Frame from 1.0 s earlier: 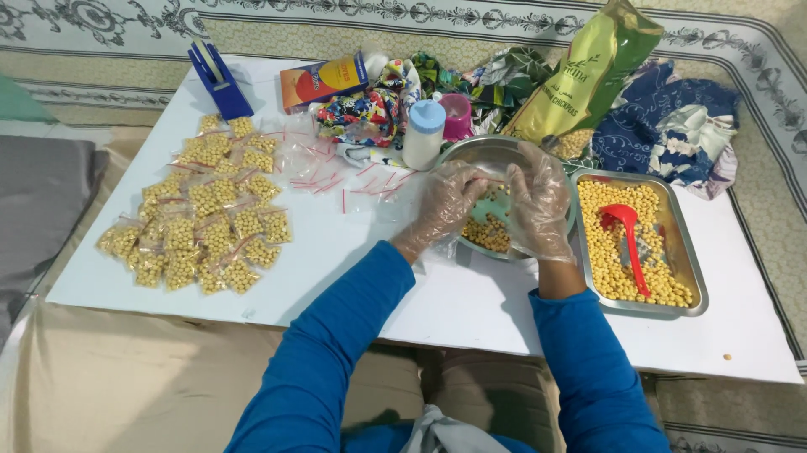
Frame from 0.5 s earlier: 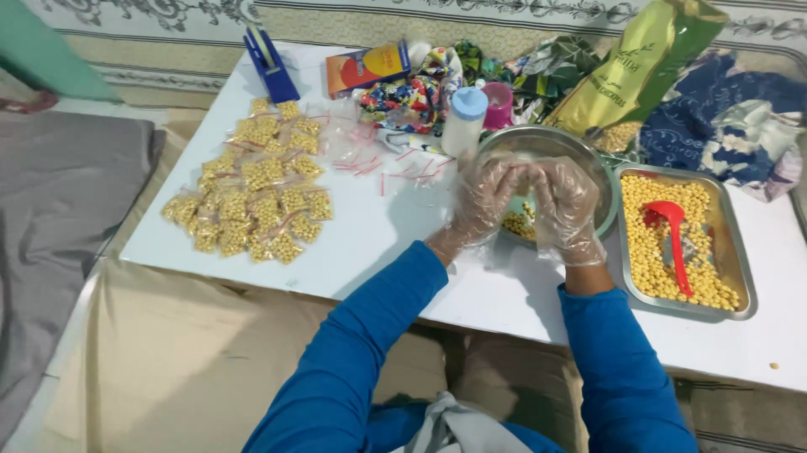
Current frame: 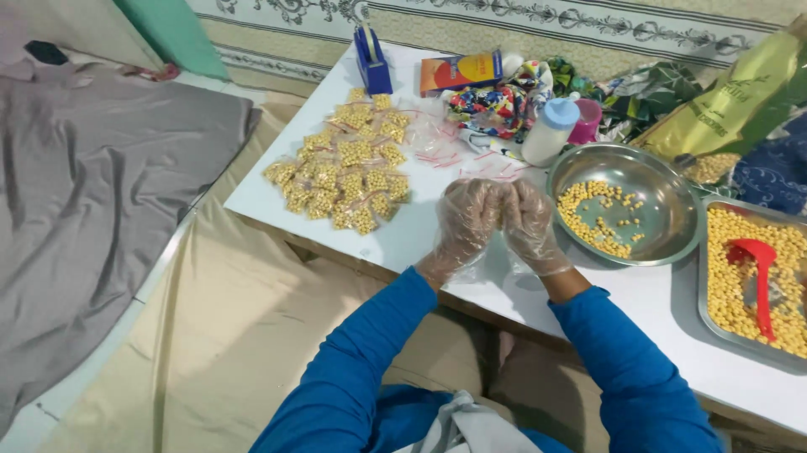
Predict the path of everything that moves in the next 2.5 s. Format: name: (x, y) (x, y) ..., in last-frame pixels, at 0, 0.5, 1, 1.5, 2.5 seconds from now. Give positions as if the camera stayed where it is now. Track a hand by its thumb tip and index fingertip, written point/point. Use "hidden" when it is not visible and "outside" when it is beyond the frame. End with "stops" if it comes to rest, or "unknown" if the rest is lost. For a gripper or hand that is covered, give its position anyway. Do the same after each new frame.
small clear bag of yellow snack balls: (499, 204) (371, 189) (343, 175) (343, 179) hidden
left hand: (496, 187)/(497, 197) (355, 167)/(351, 177) (345, 175)/(333, 152) (337, 175)/(326, 150) (483, 180)/(478, 172)
right hand: (510, 186)/(514, 212) (373, 165)/(377, 172) (341, 164)/(340, 154) (343, 159)/(344, 138) (485, 168)/(486, 162)

